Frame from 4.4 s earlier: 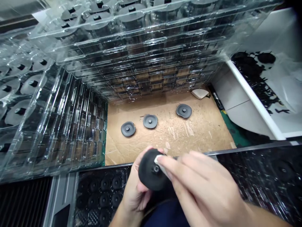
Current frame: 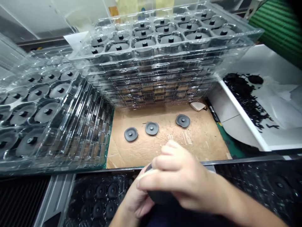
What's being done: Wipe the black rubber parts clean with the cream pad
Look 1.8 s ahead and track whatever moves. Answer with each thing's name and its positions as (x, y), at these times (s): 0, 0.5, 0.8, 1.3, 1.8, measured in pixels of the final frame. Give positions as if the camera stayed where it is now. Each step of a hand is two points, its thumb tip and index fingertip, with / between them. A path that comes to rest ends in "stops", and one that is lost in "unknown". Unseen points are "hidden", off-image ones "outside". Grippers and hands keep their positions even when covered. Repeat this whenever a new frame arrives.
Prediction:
black rubber disc: (159, 191) (158, 182) (150, 176) (161, 175) (168, 207)
cream triangular pad: (144, 177) (164, 152) (165, 148) stops
left hand: (167, 170)/(171, 162) (142, 167)/(168, 165) (132, 165)/(160, 159) (169, 192)/(136, 150) outside/(154, 152)
right hand: (156, 179)/(141, 185) (165, 148)/(159, 149) (174, 147)/(166, 146) (176, 165)/(171, 161) outside/(175, 220)

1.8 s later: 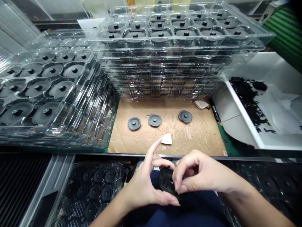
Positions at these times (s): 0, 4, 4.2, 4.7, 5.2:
black rubber disc: (168, 182) (163, 195) (165, 176) (144, 138) (147, 130)
cream triangular pad: (167, 139) (167, 139) (167, 139) (165, 139) (162, 126)
left hand: (179, 209)/(157, 139) (157, 212)/(152, 166) (163, 197)/(158, 158) (134, 139)/(141, 130) (143, 138)/(141, 124)
right hand: (179, 197)/(175, 190) (161, 224)/(146, 176) (159, 203)/(158, 157) (167, 142)/(164, 138) (158, 144)/(150, 135)

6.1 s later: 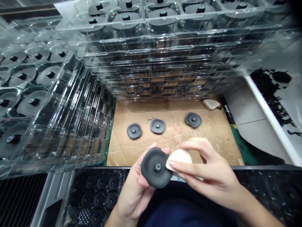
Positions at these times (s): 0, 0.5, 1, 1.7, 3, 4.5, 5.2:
black rubber disc: (157, 168) (165, 171) (181, 183) (178, 186) (165, 172) hidden (192, 183)
cream triangular pad: (179, 160) (180, 146) (199, 168) (200, 186) (199, 174) (194, 215) (201, 154)
left hand: (147, 175)/(154, 145) (159, 185)/(164, 149) (171, 197)/(172, 155) (191, 206)/(159, 162) (158, 179)/(160, 153) (200, 187)/(209, 192) (192, 190)/(189, 161)
right hand: (180, 160)/(167, 157) (188, 163)/(176, 159) (199, 176)/(188, 173) (205, 203)/(192, 192) (204, 166)/(192, 166) (210, 210)/(188, 218) (198, 166)/(189, 157)

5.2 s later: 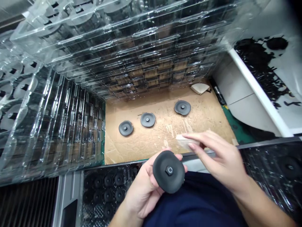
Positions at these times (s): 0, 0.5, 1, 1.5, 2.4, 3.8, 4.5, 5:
black rubber disc: (168, 172) (161, 166) (155, 161) (148, 160) (153, 184) (149, 165) (145, 163) (150, 164)
cream triangular pad: (187, 142) (155, 168) (162, 150) (166, 140) (141, 178) (169, 150) (164, 166) (162, 170)
right hand: (184, 155)/(175, 147) (170, 175)/(150, 180) (160, 162)/(144, 168) (165, 142)/(158, 138) (155, 163)/(140, 175) (168, 150)/(162, 147) (163, 165)/(154, 166) (171, 167)/(156, 158)

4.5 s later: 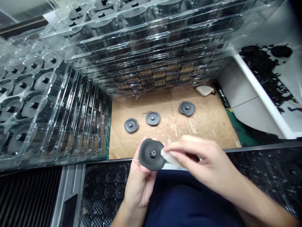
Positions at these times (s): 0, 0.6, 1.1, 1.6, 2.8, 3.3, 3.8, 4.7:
black rubber disc: (152, 154) (157, 156) (164, 168) (169, 180) hidden (154, 168) (146, 156) hidden
cream triangular pad: (171, 158) (170, 158) (178, 186) (168, 148) (147, 193) (157, 150) (163, 145) (145, 165)
left hand: (153, 160)/(146, 139) (157, 156)/(155, 138) (169, 174)/(161, 145) (174, 183)/(173, 156) unknown
right hand: (170, 156)/(161, 157) (179, 156)/(166, 147) (179, 183)/(168, 197) (183, 146)/(166, 148) (168, 192)/(150, 194) (166, 154)/(149, 153) (164, 143)/(155, 140) (160, 167)/(145, 165)

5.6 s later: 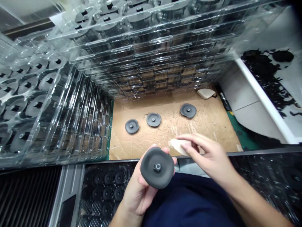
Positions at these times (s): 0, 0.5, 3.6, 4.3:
black rubber disc: (157, 168) (157, 162) (162, 184) (154, 162)
cream triangular pad: (180, 146) (163, 153) hidden (152, 150)
left hand: (156, 175)/(156, 148) (156, 178)/(152, 144) (157, 179)/(159, 148) (158, 159)/(153, 141)
right hand: (180, 148)/(172, 144) (177, 164)/(163, 156) (171, 163)/(151, 167) (166, 146)/(154, 140)

